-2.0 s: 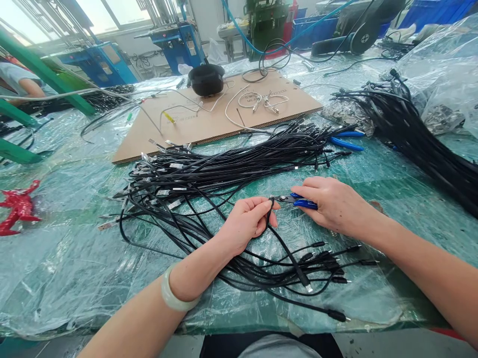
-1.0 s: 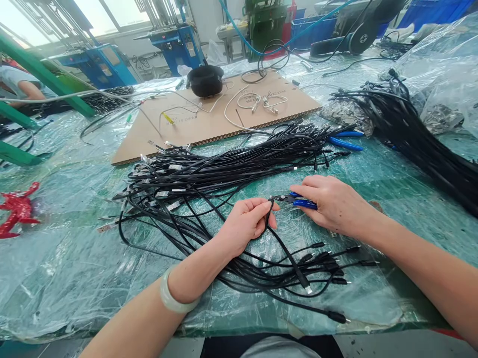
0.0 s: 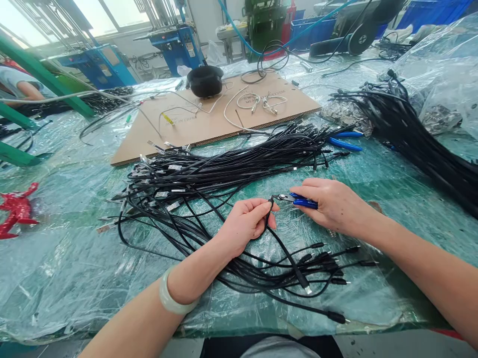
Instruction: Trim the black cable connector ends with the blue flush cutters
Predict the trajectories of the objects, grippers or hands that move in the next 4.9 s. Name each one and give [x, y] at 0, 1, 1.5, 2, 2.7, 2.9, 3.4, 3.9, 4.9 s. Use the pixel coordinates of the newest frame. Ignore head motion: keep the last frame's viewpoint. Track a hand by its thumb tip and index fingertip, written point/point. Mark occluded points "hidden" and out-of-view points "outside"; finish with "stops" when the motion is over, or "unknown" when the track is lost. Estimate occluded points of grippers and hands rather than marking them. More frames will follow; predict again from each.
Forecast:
blue flush cutters: [300, 200] [309, 184] [307, 186] [307, 185] [312, 181] [312, 180] [308, 176] [309, 183] [312, 195]
black cable with connectors: [284, 246] [283, 247] [267, 237] hidden hidden hidden hidden hidden hidden
black cable with connectors: hidden hidden hidden hidden [253, 179] [254, 172] [240, 176] [279, 237] [279, 236]
left hand: [276, 202]/[281, 212] [286, 217]/[282, 221] [255, 235]/[234, 241] [267, 262]/[241, 267] [254, 186]/[248, 191] [256, 177]/[249, 188] [232, 190]/[227, 194] [273, 206]/[273, 222] [296, 198]/[292, 210]
right hand: [297, 202]/[291, 197] [299, 187]/[294, 181] [299, 191]/[290, 185] [300, 189]/[292, 184] [304, 186]/[295, 184] [302, 185]/[292, 178] [299, 181]/[286, 162] unknown

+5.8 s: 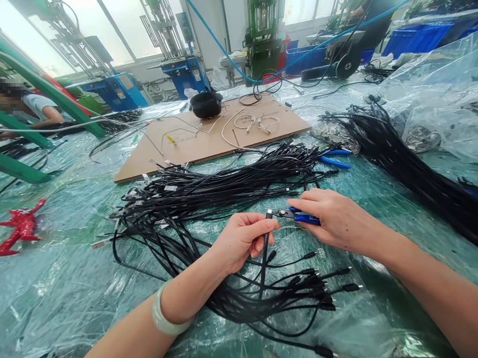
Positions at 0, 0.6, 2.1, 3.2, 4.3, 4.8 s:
left hand: [281, 220]/[280, 232] [282, 222]/[280, 232] [284, 224]/[282, 234] [285, 226]/[282, 238] stops
right hand: [300, 217]/[289, 209] [299, 219]/[288, 214] [301, 221]/[292, 218] [303, 221]/[294, 219] [302, 222]/[294, 220] [302, 222]/[291, 214]

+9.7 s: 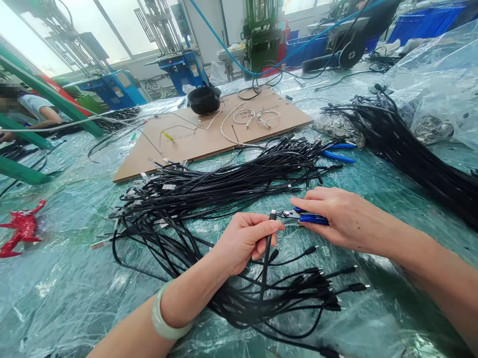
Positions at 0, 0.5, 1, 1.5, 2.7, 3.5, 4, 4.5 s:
left hand: [285, 221]/[286, 233] [285, 222]/[286, 233] [285, 223]/[284, 236] [285, 222]/[281, 240] stops

